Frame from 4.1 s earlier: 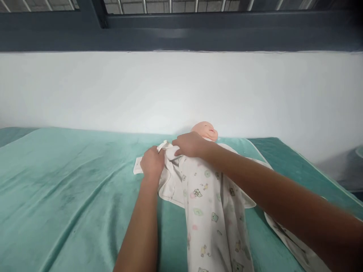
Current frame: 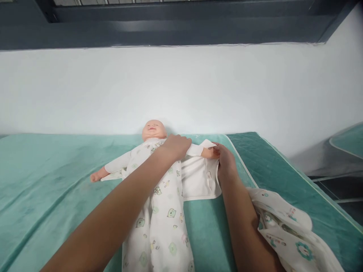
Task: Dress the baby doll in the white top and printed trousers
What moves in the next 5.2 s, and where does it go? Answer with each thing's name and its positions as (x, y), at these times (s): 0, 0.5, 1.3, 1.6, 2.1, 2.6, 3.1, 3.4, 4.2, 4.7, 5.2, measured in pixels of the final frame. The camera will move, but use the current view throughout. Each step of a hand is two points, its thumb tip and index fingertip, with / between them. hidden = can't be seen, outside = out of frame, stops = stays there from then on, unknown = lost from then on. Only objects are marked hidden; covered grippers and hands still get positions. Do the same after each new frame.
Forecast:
baby doll: (150, 150) (154, 151) (168, 152) stops
white trousers with green animal print: (161, 214) (161, 214) (161, 214) (152, 212) (150, 222) (152, 221) (155, 248) (156, 262) outside outside outside
cream baby top: (201, 175) (202, 176) (202, 191) stops
left hand: (180, 150)/(185, 149) (184, 154)/(190, 153) (147, 151)/(150, 147) (154, 155)/(150, 151) (158, 159)/(153, 162) (146, 158)/(146, 157) (146, 165)/(144, 170) (143, 187)/(133, 199) (142, 237)/(133, 230) (142, 236)/(136, 235) outside
right hand: (214, 149)/(211, 143) (213, 146)/(211, 144) (176, 155)/(173, 150) (169, 158)/(166, 150) (159, 167)/(167, 157) (179, 152)/(183, 162) (177, 183)/(185, 186) (178, 196)/(187, 197) (170, 246)/(185, 237) (170, 260)/(186, 258) (176, 260)/(185, 259)

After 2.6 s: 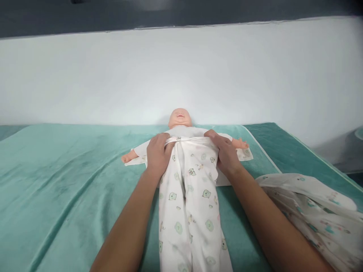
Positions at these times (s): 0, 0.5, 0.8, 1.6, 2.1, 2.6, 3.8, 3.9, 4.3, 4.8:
white trousers with green animal print: (190, 195) (192, 212) (195, 219) (197, 235) (195, 244) (203, 252) outside outside hidden hidden
left hand: (171, 142)/(170, 141) (171, 148)/(168, 154) (171, 168)/(162, 179) (176, 211)/(167, 205) (176, 211)/(168, 211) outside/(191, 268) outside outside unknown
right hand: (209, 134)/(210, 145) (205, 165)/(210, 169) (205, 178)/(213, 179) (206, 220)/(216, 214) (208, 231)/(220, 231) (214, 232)/(220, 233) outside unknown

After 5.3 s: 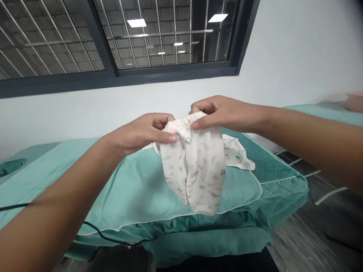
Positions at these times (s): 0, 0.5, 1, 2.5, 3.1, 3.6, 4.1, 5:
baby doll: (173, 137) (173, 137) (173, 137) (173, 137) (171, 133) (161, 129) (128, 138) (128, 143)
white trousers with green animal print: (195, 161) (192, 169) (174, 149) (149, 163) (153, 171) (153, 171) (153, 171) (155, 169)
cream baby top: (195, 142) (195, 142) (195, 142) (195, 142) (195, 142) (195, 142) (195, 142) (181, 146)
left hand: (178, 136)/(173, 135) (169, 139)/(154, 147) (177, 121)/(167, 104) (166, 159)/(164, 153) (168, 135)/(171, 140) (156, 127)/(161, 132) (120, 138)/(125, 145) (150, 163)/(148, 164)
right hand: (184, 129)/(196, 129) (206, 136)/(227, 134) (165, 114)/(170, 113) unknown

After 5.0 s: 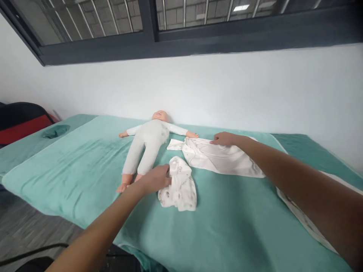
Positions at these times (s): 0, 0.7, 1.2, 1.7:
white trousers with green animal print: (179, 185) (265, 198) (252, 205) (197, 211)
cream baby top: (221, 157) (339, 217) outside outside
left hand: (175, 177)/(172, 176) (262, 181)/(261, 179) (237, 218)/(234, 185) (199, 253)/(174, 196)
right hand: (211, 142)/(216, 144) (339, 202)/(304, 173) (268, 231)/(223, 202) (206, 214)/(178, 202)

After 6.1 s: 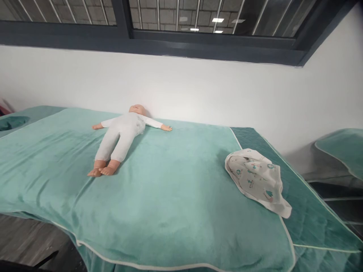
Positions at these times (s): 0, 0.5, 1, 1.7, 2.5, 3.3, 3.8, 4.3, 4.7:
white top with teal-print sleeves: (257, 179) (257, 179) (257, 179) (239, 153) (214, 173) (205, 174) (208, 175) (208, 175) (205, 184)
white trousers with teal print: hidden hidden hidden hidden (206, 160) hidden hidden (257, 168) (275, 190)

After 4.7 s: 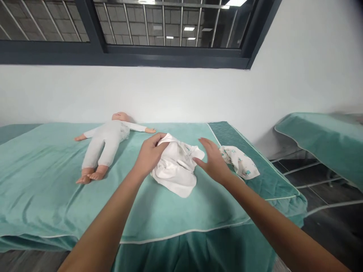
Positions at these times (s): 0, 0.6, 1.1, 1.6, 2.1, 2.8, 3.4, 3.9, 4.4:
white top with teal-print sleeves: (176, 165) (172, 145) (178, 155) (176, 159) (174, 178) (173, 168) (174, 154) stops
left hand: (169, 143)/(173, 142) (137, 128)/(148, 124) (152, 129)/(162, 126) (147, 141)/(152, 141) (146, 147)/(136, 154) (166, 148)/(164, 144) (169, 139)/(164, 133) stops
right hand: (196, 158)/(199, 141) (205, 125)/(194, 123) (213, 137)/(209, 138) (229, 143)/(219, 141) (224, 146)/(216, 144) (176, 149)/(181, 143) (178, 139)/(182, 133) stops

